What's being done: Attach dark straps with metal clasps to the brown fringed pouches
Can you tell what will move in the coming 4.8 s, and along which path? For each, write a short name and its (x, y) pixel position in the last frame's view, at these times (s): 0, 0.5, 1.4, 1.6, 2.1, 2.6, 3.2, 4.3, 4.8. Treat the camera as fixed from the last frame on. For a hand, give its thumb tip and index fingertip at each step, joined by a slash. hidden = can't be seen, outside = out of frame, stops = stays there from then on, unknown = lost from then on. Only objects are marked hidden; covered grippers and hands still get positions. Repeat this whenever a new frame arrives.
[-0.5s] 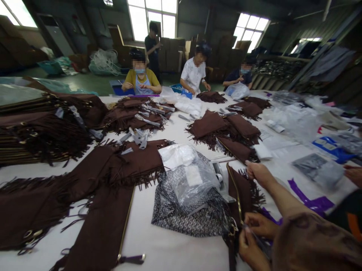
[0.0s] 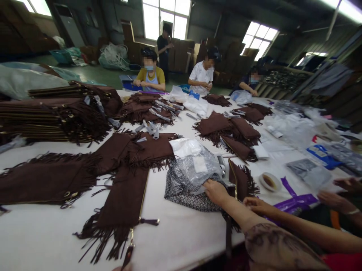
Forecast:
dark strap with metal clasp: hidden (123, 267) outside outside outside outside outside outside outside
long clear plastic sleeve: hidden (203, 186) outside outside outside outside outside outside outside
right hand: (207, 192)/(203, 190) (207, 189)/(205, 191) (165, 256)/(167, 253) outside outside outside outside outside (144, 267)/outside

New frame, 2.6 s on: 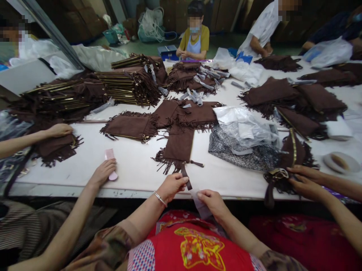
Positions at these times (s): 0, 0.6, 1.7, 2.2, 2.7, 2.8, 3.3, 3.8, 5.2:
dark strap with metal clasp: (186, 179) (189, 178) (192, 183) (197, 187) (195, 184) (195, 183) (194, 183) (193, 182) (190, 181)
long clear plastic sleeve: (200, 203) (199, 203) (197, 204) (202, 199) (201, 194) (201, 194) (201, 194) (198, 191) (193, 188)
left hand: (190, 180)/(187, 183) (192, 179)/(190, 183) (186, 163)/(188, 170) (192, 167)/(191, 169) (188, 168)/(188, 169) (187, 169)/(187, 167) (184, 171)/(186, 173) (182, 169)/(184, 170) (182, 166)/(183, 167)
right hand: (198, 194)/(197, 198) (198, 193)/(196, 197) (197, 196)/(195, 199) (198, 179)/(199, 186) (194, 168)/(192, 174) (193, 169)/(193, 176) (192, 168)/(191, 176) (187, 167)/(187, 171) (187, 165)/(185, 164)

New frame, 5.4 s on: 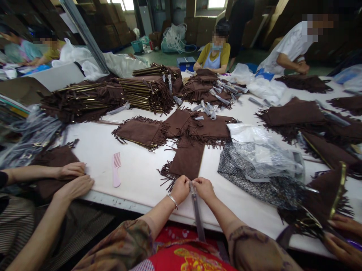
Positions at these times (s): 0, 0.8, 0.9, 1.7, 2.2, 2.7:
dark strap with metal clasp: (195, 203) (187, 195) (187, 196) (189, 198) (183, 210) (184, 209)
long clear plastic sleeve: (197, 214) (188, 193) (189, 194) (190, 194) (183, 211) (184, 210)
left hand: (188, 182)/(189, 184) (188, 194)/(189, 203) (188, 194)/(189, 203) (190, 199)/(192, 204) (190, 197)/(190, 205) (191, 201)/(192, 208)
right hand: (194, 182)/(193, 184) (196, 181)/(197, 182) (197, 182)/(199, 182) (193, 180)/(194, 181) (204, 183)/(207, 180) (192, 197)/(192, 200)

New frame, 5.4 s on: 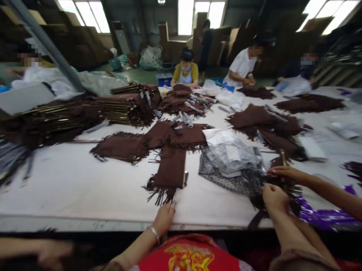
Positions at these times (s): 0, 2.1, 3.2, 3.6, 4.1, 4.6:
dark strap with metal clasp: (171, 205) (166, 224) (168, 220) (172, 221) (159, 222) (160, 211)
long clear plastic sleeve: (171, 204) (167, 226) (168, 221) (173, 220) (160, 221) (159, 210)
left hand: (172, 205)/(173, 214) (172, 212)/(174, 219) (174, 207)/(173, 216) (178, 230)/(177, 233) (159, 231)/(157, 238) (167, 214)/(165, 218)
right hand: (263, 184)/(261, 187) (173, 210)/(175, 216) (178, 204)/(174, 208) (174, 202)/(174, 208) (191, 190)/(185, 181) (193, 194)/(189, 193)

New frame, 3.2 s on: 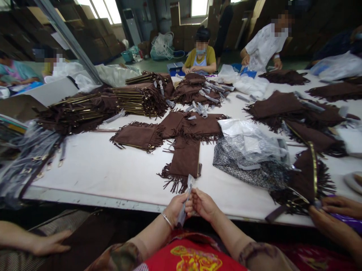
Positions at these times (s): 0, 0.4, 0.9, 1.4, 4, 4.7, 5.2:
dark strap with metal clasp: (186, 201) (190, 203) (177, 202) (176, 193) (190, 172) (173, 182) (173, 182)
long clear plastic sleeve: (186, 202) (190, 202) (176, 202) (175, 193) (187, 173) (170, 184) (170, 184)
small clear plastic sleeve: hidden hidden hidden hidden (262, 156) (207, 185) (205, 184)
left hand: (191, 192)/(190, 200) (195, 212)/(193, 215) (175, 211)/(174, 217) (184, 197)/(182, 201) (202, 176)/(199, 176) (202, 176)/(201, 178) unknown
right hand: (194, 189)/(190, 193) (190, 187)/(189, 193) (206, 178)/(200, 169) (208, 182)/(204, 181) (266, 157)/(262, 162) (212, 188)/(209, 190) (205, 180)/(205, 185)

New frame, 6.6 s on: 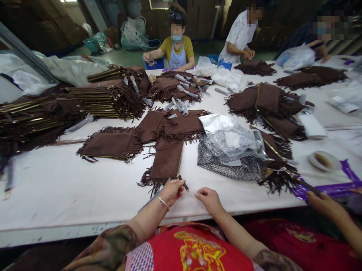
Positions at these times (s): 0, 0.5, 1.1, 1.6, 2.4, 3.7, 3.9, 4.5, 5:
small clear plastic sleeve: (193, 198) (191, 199) (192, 192) (190, 189) (190, 193) (182, 191) (184, 188) (180, 182) (179, 182)
left hand: (187, 180)/(184, 185) (187, 180)/(184, 185) (189, 183)/(186, 185) (189, 184)/(185, 186) (185, 181)/(182, 184) (179, 179)/(178, 183) (169, 175)/(173, 179) (169, 174)/(169, 177) (168, 176)/(169, 179)
right hand: (196, 194)/(197, 196) (193, 194)/(193, 196) (195, 191)/(195, 190) (192, 182)/(193, 185) (190, 188)/(191, 194) (182, 185)/(184, 191) (183, 184)/(185, 190) (177, 175)/(181, 182) (172, 175)/(176, 179)

